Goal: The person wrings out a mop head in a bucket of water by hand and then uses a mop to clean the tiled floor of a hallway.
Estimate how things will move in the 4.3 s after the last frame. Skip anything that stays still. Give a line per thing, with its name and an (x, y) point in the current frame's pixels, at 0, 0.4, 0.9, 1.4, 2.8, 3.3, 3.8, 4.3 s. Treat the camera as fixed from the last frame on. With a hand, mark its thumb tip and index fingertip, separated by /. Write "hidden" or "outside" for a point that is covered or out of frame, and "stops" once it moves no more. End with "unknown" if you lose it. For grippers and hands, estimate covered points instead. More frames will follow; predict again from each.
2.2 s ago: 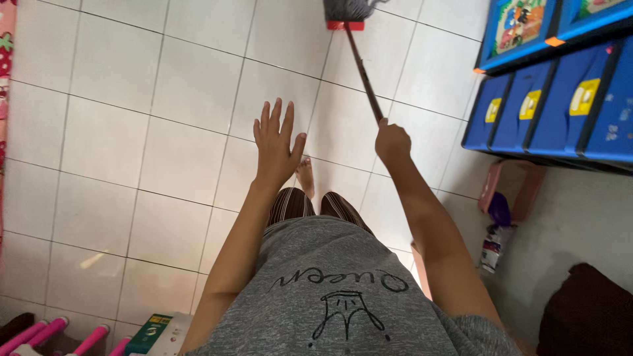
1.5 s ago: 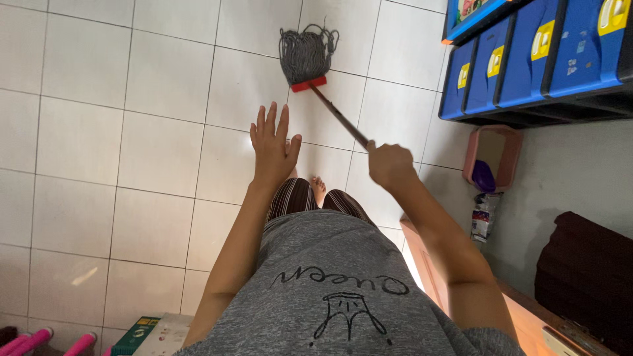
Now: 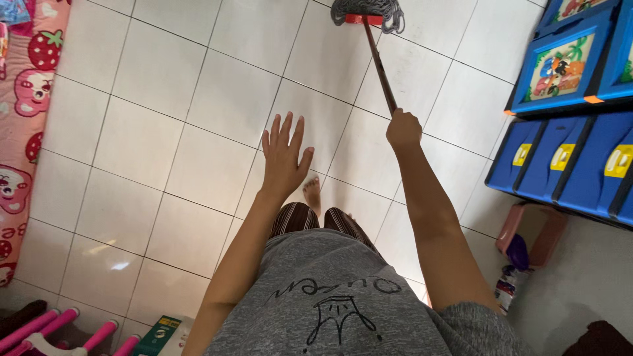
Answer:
gray string mop with red clamp and brown handle: (373, 45) (368, 53) (361, 123) (361, 204) (320, 40) (321, 55) (328, 127) (332, 228)
left hand: (311, 147)/(301, 118) (304, 153)/(295, 123) (321, 195)/(310, 167) (336, 245)/(326, 220) (255, 162)/(242, 133) (254, 169)/(241, 142) (285, 211)/(274, 185) (310, 258)/(300, 234)
right hand: (396, 123)/(400, 118) (393, 136)/(397, 124) (396, 201)/(399, 187) (404, 274)/(404, 259) (352, 123)/(356, 108) (355, 141)/(357, 122) (365, 211)/(365, 190) (381, 301)/(384, 277)

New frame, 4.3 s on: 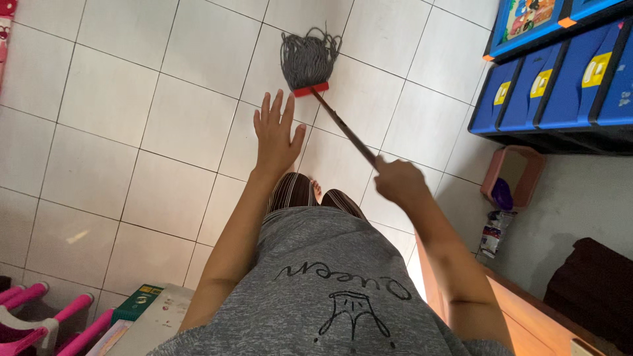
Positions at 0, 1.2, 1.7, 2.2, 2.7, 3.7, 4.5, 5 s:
gray string mop with red clamp and brown handle: (324, 104) outside (269, 3) (280, 65) (284, 175) (264, 128) (245, 48) (240, 99)
left hand: (302, 127)/(291, 95) (200, 108)/(182, 77) (189, 115)/(175, 85) (222, 149)/(208, 118) (251, 212)/(239, 185) (226, 194)/(213, 167) (169, 149)/(153, 121) (195, 188)/(180, 160)
right hand: (379, 178)/(380, 157) (307, 82)/(312, 72) (301, 92)/(306, 78) (315, 158)/(317, 139) (327, 256)/(328, 231) (317, 211)/(316, 190) (284, 129)/(285, 110) (286, 181)/(284, 160)

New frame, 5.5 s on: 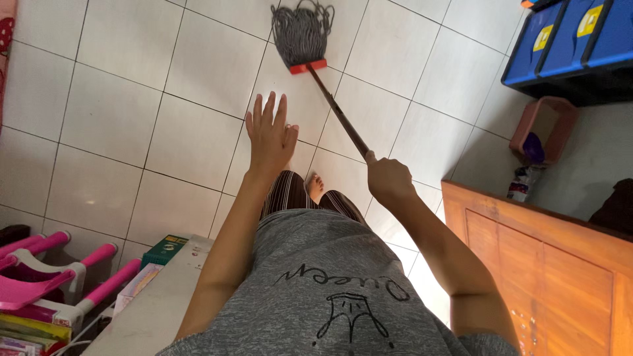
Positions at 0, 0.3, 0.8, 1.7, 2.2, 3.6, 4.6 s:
gray string mop with red clamp and brown handle: (322, 87) (327, 98) (317, 29) outside (346, 5) (359, 36) outside
left hand: (296, 127)/(283, 97) (296, 139)/(283, 110) (282, 110)/(270, 79) (265, 41)/(255, 7) (294, 87)/(286, 54) (304, 94)/(299, 59) (292, 47)/(289, 10)
right hand: (377, 170)/(374, 151) (377, 179)/(374, 156) (363, 127)/(363, 108) (357, 46)/(361, 27) (375, 107)/(377, 87) (366, 130)/(372, 112) (377, 90)/(381, 71)

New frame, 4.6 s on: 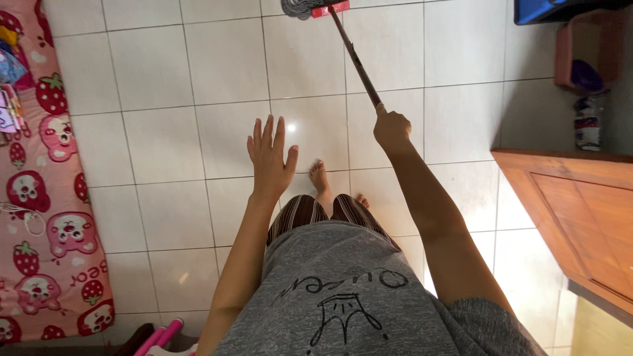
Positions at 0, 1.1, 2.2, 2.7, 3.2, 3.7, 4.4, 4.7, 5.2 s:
gray string mop with red clamp and brown handle: (343, 34) (401, 159) (370, 23) (371, 30) (392, 97) (416, 170) (418, 135) (408, 84) (396, 8)
left hand: (296, 146)/(282, 119) (364, 205)/(355, 179) (311, 133)/(298, 104) (314, 142)/(302, 113) (348, 183)/(339, 155) (383, 215)/(376, 188) (383, 188)/(376, 161) (369, 152)/(362, 123) (343, 117)/(334, 88)
right hand: (385, 124)/(383, 104) (445, 226)/(440, 204) (400, 99)/(402, 82) (408, 114)/(410, 96) (434, 181)/(433, 160) (449, 239)/(452, 219) (442, 203)/(443, 189) (444, 153)/(444, 142) (427, 96)/(432, 79)

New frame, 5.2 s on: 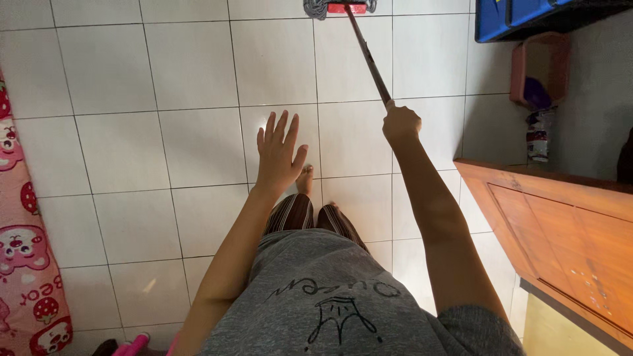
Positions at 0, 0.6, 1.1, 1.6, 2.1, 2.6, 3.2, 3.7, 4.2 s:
gray string mop with red clamp and brown handle: (358, 33) (368, 73) (387, 157) (402, 189) (405, 143) (402, 42) (403, 36) (415, 111) (430, 183)
left hand: (305, 145)/(295, 117) (321, 172)/(313, 143) (347, 215)/(344, 189) (354, 233)/(352, 209) (367, 196)/(366, 168) (366, 146)/(363, 116) (357, 146)/(352, 117) (392, 192)/(391, 166) (405, 226)/(407, 201)
right hand: (388, 119)/(393, 102) (403, 161)/(405, 142) (414, 237)/(413, 215) (423, 249)/(424, 234) (423, 215)/(425, 198) (422, 132)/(424, 117) (419, 127)/(424, 114) (438, 201)/(443, 185) (464, 259)/(462, 237)

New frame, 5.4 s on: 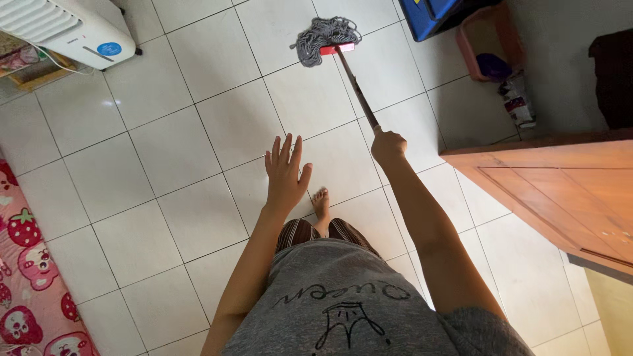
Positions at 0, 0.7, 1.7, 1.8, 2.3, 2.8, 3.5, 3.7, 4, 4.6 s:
gray string mop with red clamp and brown handle: (345, 65) (351, 81) (409, 188) (412, 185) (408, 140) (394, 47) (402, 64) (406, 95) (418, 146) (432, 171)
left hand: (311, 165)/(300, 139) (314, 175)/(303, 149) (381, 238)/(376, 214) (381, 238)/(375, 214) (386, 205)/(382, 178) (358, 143)/(352, 116) (369, 144)/(364, 115) (378, 163)/(373, 135) (394, 200)/(390, 173) (397, 221)/(394, 195)
right hand: (381, 140)/(380, 126) (396, 158)/(397, 144) (447, 249)/(444, 230) (441, 246)/(441, 231) (425, 215)/(428, 196) (412, 123)/(416, 110) (434, 141)/(434, 128) (447, 169)/(446, 156) (459, 220)/(456, 203) (448, 229)/(451, 226)

